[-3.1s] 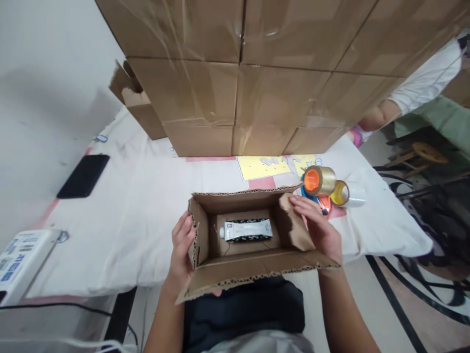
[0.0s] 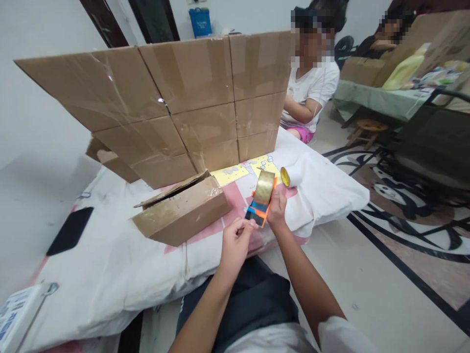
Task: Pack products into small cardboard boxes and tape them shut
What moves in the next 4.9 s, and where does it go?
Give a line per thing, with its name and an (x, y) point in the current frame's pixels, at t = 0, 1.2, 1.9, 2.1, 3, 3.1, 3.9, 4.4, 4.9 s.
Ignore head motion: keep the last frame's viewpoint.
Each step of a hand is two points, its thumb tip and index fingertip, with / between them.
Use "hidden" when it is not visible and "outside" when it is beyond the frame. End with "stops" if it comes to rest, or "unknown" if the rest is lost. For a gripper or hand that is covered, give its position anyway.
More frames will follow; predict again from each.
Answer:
orange and blue tape dispenser: (262, 197) (282, 187) (262, 178) (264, 179) (264, 175) (263, 176) (262, 178) (254, 191) (261, 195)
left hand: (253, 221)/(256, 232) (190, 252)/(192, 250) (208, 242)/(212, 242) (208, 241)/(211, 241) (206, 241)/(208, 240) (206, 240)/(208, 240) (207, 239)/(210, 237) (246, 193)/(245, 178) (252, 195)/(236, 177)
right hand: (277, 188)/(268, 197) (305, 173)/(283, 180) (268, 163)/(265, 171) (261, 167)/(273, 161) (272, 165)/(277, 154) (270, 167)/(276, 154) (257, 185)/(275, 160) (263, 194)/(274, 176) (272, 199)/(271, 180)

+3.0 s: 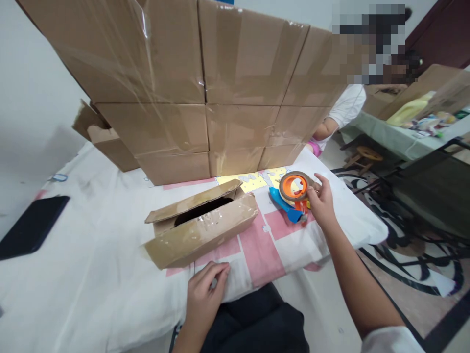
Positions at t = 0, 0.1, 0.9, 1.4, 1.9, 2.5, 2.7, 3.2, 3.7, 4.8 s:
small cardboard box: (202, 226) (202, 226) (202, 226) (202, 226) (202, 226) (202, 226) (202, 226) (202, 226) (206, 228) (211, 218)
orange and blue tape dispenser: (292, 195) (291, 196) (287, 197) (281, 213) (287, 220) (288, 207) (287, 199) stops
left hand: (226, 270)/(229, 271) (226, 269)/(230, 270) (228, 269)/(233, 267) (283, 220)/(285, 202) (289, 222)/(265, 194) (283, 230)/(277, 206) (281, 229)/(280, 215) (276, 248)/(273, 229) (175, 244)/(174, 219) (196, 255)/(208, 232)
right hand: (307, 187)/(312, 175) (304, 189)/(310, 175) (281, 204)/(305, 180) (292, 219)/(298, 196) (307, 228)/(297, 202) (300, 217)/(311, 193) (290, 211)/(305, 192) (281, 237)/(280, 235) (230, 235)/(235, 241) (223, 205)/(224, 182)

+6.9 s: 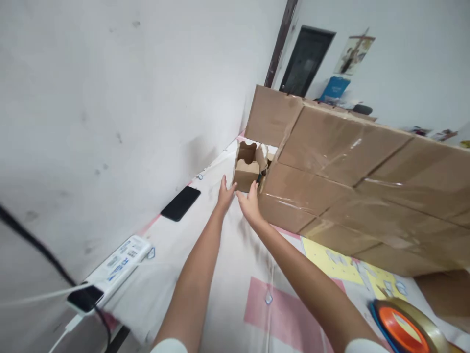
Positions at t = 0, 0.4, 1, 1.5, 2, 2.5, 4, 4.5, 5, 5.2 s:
small cardboard box: (249, 167) (240, 164) (234, 163) (216, 161) (223, 239) (351, 335) outside outside outside outside
printed snack packet: (262, 176) (258, 174) (251, 171) (244, 167) (264, 269) outside outside (328, 312) outside outside
left hand: (237, 182)/(227, 173) (229, 176)/(227, 170) (220, 173)/(220, 169) (196, 176)/(200, 173) (180, 241)/(191, 229) (308, 276)/(303, 265) (306, 313)/(307, 310) (309, 314)/(319, 307) (332, 327)/(333, 288) (299, 317)/(311, 280)

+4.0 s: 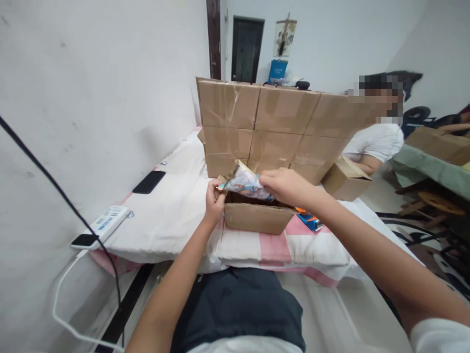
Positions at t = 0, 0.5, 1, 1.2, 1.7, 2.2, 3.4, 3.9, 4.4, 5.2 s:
orange and blue tape dispenser: (310, 220) (310, 220) (310, 220) (310, 220) (310, 220) (304, 206) (287, 225) (311, 222) (308, 215) (303, 205)
small cardboard box: (257, 210) (257, 205) (265, 205) (267, 208) (263, 207) (263, 209) (251, 200) stops
printed snack packet: (247, 183) (245, 197) (257, 200) (262, 201) hidden hidden hidden hidden hidden hidden
left hand: (224, 193)/(222, 189) (227, 194)/(228, 186) (231, 188)/(234, 176) (215, 191)/(227, 179) (231, 194)/(231, 188) (248, 213)/(248, 199) (295, 232)/(292, 241) (299, 253)/(295, 265) (250, 237)/(246, 242) (245, 222)/(243, 219)
right hand: (268, 185)/(266, 190) (260, 203)/(257, 206) unknown

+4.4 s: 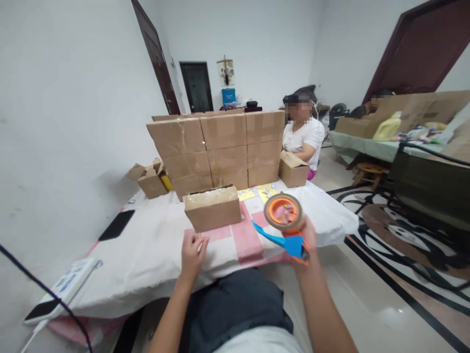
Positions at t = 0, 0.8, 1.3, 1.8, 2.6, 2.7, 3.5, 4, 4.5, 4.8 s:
small cardboard box: (213, 209) (213, 209) (213, 209) (216, 207) (217, 207) (217, 208) (211, 207) (210, 207) (200, 207) (200, 206)
small sticker: hidden hidden hidden hidden hidden hidden hidden (261, 176) (218, 202) (215, 201)
left hand: (216, 240)/(216, 247) (209, 228)/(209, 227) (202, 210)/(194, 200) (211, 212)/(202, 191) (214, 212)/(220, 198) (215, 213)/(220, 198) (212, 212)/(217, 199) (210, 212)/(214, 198) (188, 213)/(188, 200) (189, 214)/(189, 200)

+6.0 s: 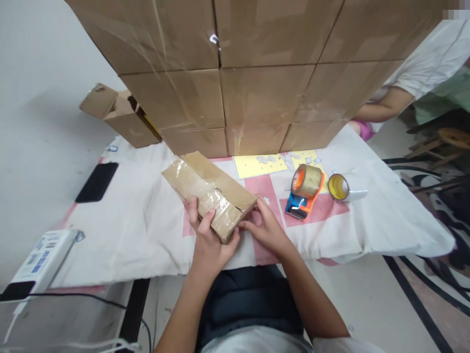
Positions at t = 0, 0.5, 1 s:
left hand: (235, 227)/(219, 213) (230, 230)/(214, 220) (232, 226)/(212, 221)
right hand: (239, 221)/(240, 204) (237, 223)/(238, 202) (236, 233)/(239, 202)

